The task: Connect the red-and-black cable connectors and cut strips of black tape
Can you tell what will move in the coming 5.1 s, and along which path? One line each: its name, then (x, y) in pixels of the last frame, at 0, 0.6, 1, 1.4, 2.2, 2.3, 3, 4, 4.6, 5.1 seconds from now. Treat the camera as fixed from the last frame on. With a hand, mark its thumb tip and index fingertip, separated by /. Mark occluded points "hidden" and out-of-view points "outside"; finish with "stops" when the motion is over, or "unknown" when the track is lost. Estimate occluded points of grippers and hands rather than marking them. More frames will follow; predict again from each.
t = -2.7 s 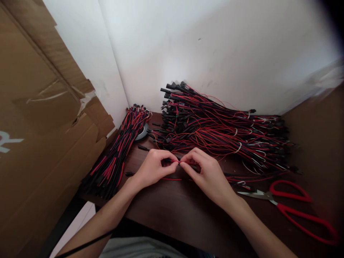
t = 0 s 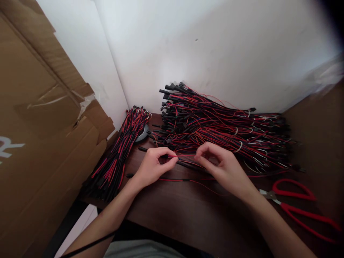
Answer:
left hand: (177, 158)/(177, 162) (177, 157)/(177, 161) (178, 157)/(178, 161) (178, 155)/(175, 159) (177, 155)/(175, 159) (176, 155)/(175, 160) (180, 159)/(179, 165) (179, 163)/(181, 160) (181, 164)/(184, 162) (181, 165)/(184, 164)
right hand: (195, 156)/(196, 161) (192, 159)/(192, 165) (192, 158)/(193, 162) (192, 158)/(192, 163) (198, 158)/(200, 163) (199, 157)/(198, 157) (183, 161)/(180, 168) (186, 163)/(189, 173) (187, 162)/(188, 171) (189, 165)/(189, 174)

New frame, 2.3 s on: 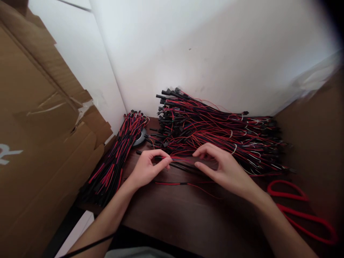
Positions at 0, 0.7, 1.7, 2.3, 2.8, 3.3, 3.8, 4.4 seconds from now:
red-and-black cable with black sleeve: (183, 161) (179, 165) (181, 165) (182, 166) (183, 169) (182, 161) (182, 160) (186, 161)
left hand: (174, 159)/(172, 163) (178, 162)/(177, 169) (176, 166)/(178, 164) (178, 168)/(182, 165) (178, 168)/(182, 168) (172, 160)/(174, 160) stops
right hand: (196, 161)/(195, 160) (180, 165)/(178, 172) (184, 166)/(187, 176) (184, 166)/(186, 175) (186, 168)/(187, 178) (193, 163)/(191, 165) (191, 160)/(198, 170) (205, 159)/(209, 168)

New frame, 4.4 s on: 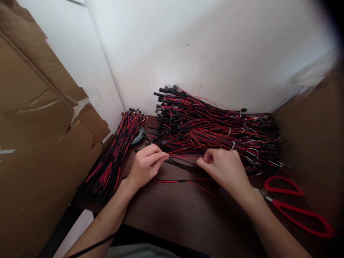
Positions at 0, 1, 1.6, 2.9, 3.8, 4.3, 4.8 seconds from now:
red-and-black cable with black sleeve: (184, 159) (187, 160) (188, 163) (177, 163) (176, 163) (180, 159) (178, 162)
left hand: (168, 157)/(172, 157) (166, 155)/(169, 156) (167, 155)/(170, 157) (173, 162)/(178, 162) (171, 161)/(172, 162) (157, 151)/(159, 146) (140, 180)/(143, 181)
right hand: (202, 157)/(207, 165) (206, 161)/(208, 167) (208, 148)/(210, 157) (180, 162)/(178, 168) (184, 162)/(182, 167) (186, 160)/(186, 166) (184, 164)/(183, 169)

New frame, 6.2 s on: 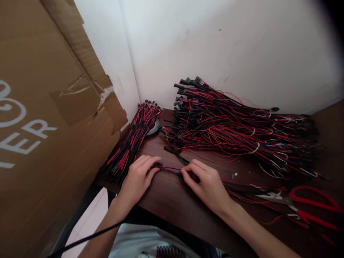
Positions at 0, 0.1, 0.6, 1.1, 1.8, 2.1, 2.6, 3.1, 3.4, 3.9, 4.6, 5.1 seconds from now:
left hand: (158, 167)/(163, 160) (159, 168)/(163, 162) (160, 167)/(163, 165) (159, 167)/(161, 165) (157, 166)/(163, 163) (157, 166)/(163, 158) (156, 168)/(161, 160) (164, 171)/(168, 170) (164, 169)/(168, 170) (164, 169)/(167, 169) (155, 169)/(157, 170) (153, 171)/(159, 169)
right hand: (184, 171)/(182, 176) (184, 172)/(182, 177) (181, 176)/(181, 182) (181, 175)/(180, 179) (180, 174)/(178, 178) (180, 173)/(179, 179) (179, 179)/(177, 178) (180, 177)/(177, 178) (182, 172)/(178, 175) (182, 176)/(181, 181) stops

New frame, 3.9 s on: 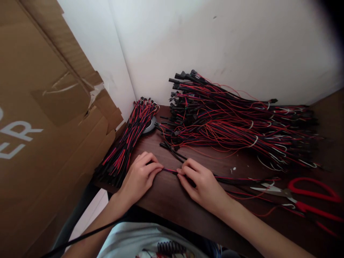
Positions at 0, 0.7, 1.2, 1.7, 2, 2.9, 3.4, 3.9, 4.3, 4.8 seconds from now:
left hand: (161, 167)/(165, 167) (152, 168)/(154, 169) (150, 170)/(156, 168) (151, 169)/(159, 160) (152, 169)/(157, 165) (154, 169)/(159, 163) (154, 170)/(154, 169) (154, 169)/(158, 164) (153, 168)/(157, 165) (154, 167)/(154, 170)

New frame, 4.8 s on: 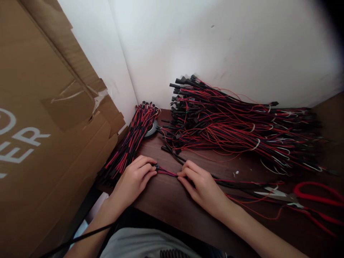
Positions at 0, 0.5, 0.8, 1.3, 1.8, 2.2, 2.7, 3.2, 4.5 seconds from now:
red-and-black cable with black sleeve: (174, 173) (173, 174) (173, 171) (174, 167) (174, 167) (172, 166) (178, 174) (217, 171) (217, 171)
thin red-and-black cable: (172, 176) (171, 176) (170, 173) (172, 168) (172, 169) (202, 183) stops
roll of black tape: (152, 129) (152, 129) (152, 129) (152, 129) (152, 129) (152, 129) (151, 126) (137, 99) (190, 135)
left hand: (156, 170)/(157, 174) (155, 170)/(159, 171) (154, 171)/(160, 165) (155, 170)/(161, 165) (155, 170)/(158, 165) (153, 151)/(156, 148) (151, 132)/(152, 123) (123, 84)/(125, 86) (174, 117)/(177, 121)
right hand: (181, 176)/(178, 181) (180, 176)/(178, 181) (180, 175)/(176, 179) (182, 174)/(176, 178) (182, 174)/(175, 177) (182, 172)/(173, 169) (186, 171)/(178, 171) (225, 140)/(220, 138) (213, 145)/(210, 142)

